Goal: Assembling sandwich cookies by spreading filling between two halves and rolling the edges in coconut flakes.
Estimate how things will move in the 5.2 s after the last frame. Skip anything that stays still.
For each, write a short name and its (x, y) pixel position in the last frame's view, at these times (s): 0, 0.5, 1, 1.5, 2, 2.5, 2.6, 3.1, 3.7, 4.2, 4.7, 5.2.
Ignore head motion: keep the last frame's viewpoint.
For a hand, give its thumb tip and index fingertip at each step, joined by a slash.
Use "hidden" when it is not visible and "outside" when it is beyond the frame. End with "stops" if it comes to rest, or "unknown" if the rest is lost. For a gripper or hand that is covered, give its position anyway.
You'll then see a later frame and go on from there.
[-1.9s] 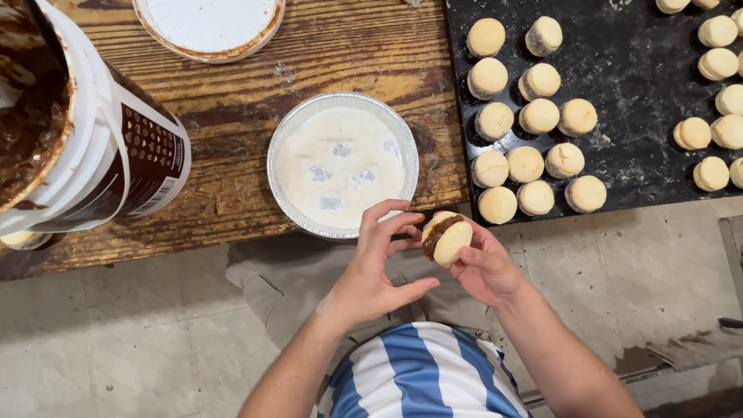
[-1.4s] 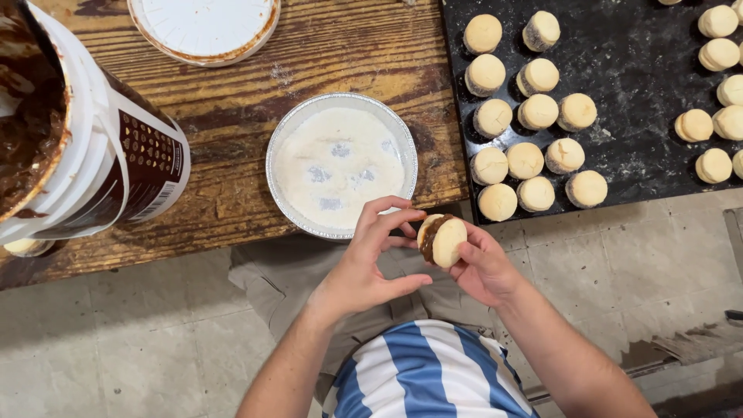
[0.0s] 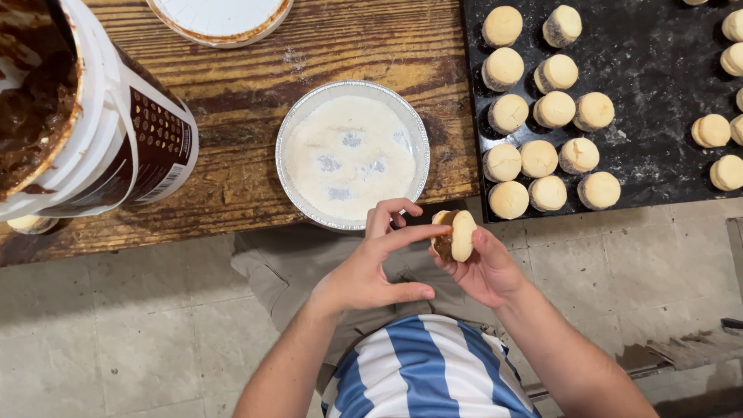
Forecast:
caramel-filled sandwich cookie: (453, 236) (440, 233) (437, 240) (434, 237) (429, 240) (428, 235) (430, 235) (424, 241) (435, 226) (425, 232) (427, 232) (440, 229)
left hand: (437, 302)/(444, 224) (430, 299)/(426, 228) (420, 292)/(411, 226) (418, 287)/(410, 225) (415, 288)/(403, 228) (416, 287)/(400, 224) (417, 286)/(401, 225) (413, 283)/(398, 223) (406, 308)/(401, 259) (69, 174)/outside (184, 120)/(169, 124) (365, 271)/(313, 200)
right hand: (476, 231)/(444, 227) (458, 226)/(438, 226) (445, 242)/(431, 220) (440, 231)/(422, 222) (434, 235)/(416, 224) (441, 227)/(422, 220) (440, 225)/(421, 224) (435, 237)/(413, 220) (452, 219)/(427, 218) (442, 229)/(412, 220) (444, 232)/(418, 216) (460, 230)/(428, 207)

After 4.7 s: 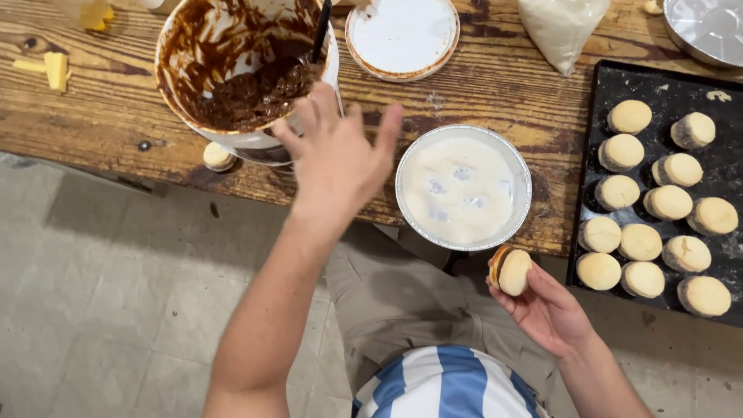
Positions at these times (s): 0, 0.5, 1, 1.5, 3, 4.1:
caramel-filled sandwich cookie: (511, 271) (527, 268) (520, 298) (524, 308) (529, 291) (531, 293)
left hand: (397, 107)/(362, 114) (462, 268)/(440, 197) (510, 332)/(475, 233) (462, 269)/(481, 212) (338, 137)/(310, 73) (482, 302)/(479, 255)
right hand: (529, 274)/(504, 255) (549, 273)/(521, 246) (535, 321)/(517, 270) (547, 331)/(513, 261) (551, 300)/(518, 253) (557, 305)/(519, 269)

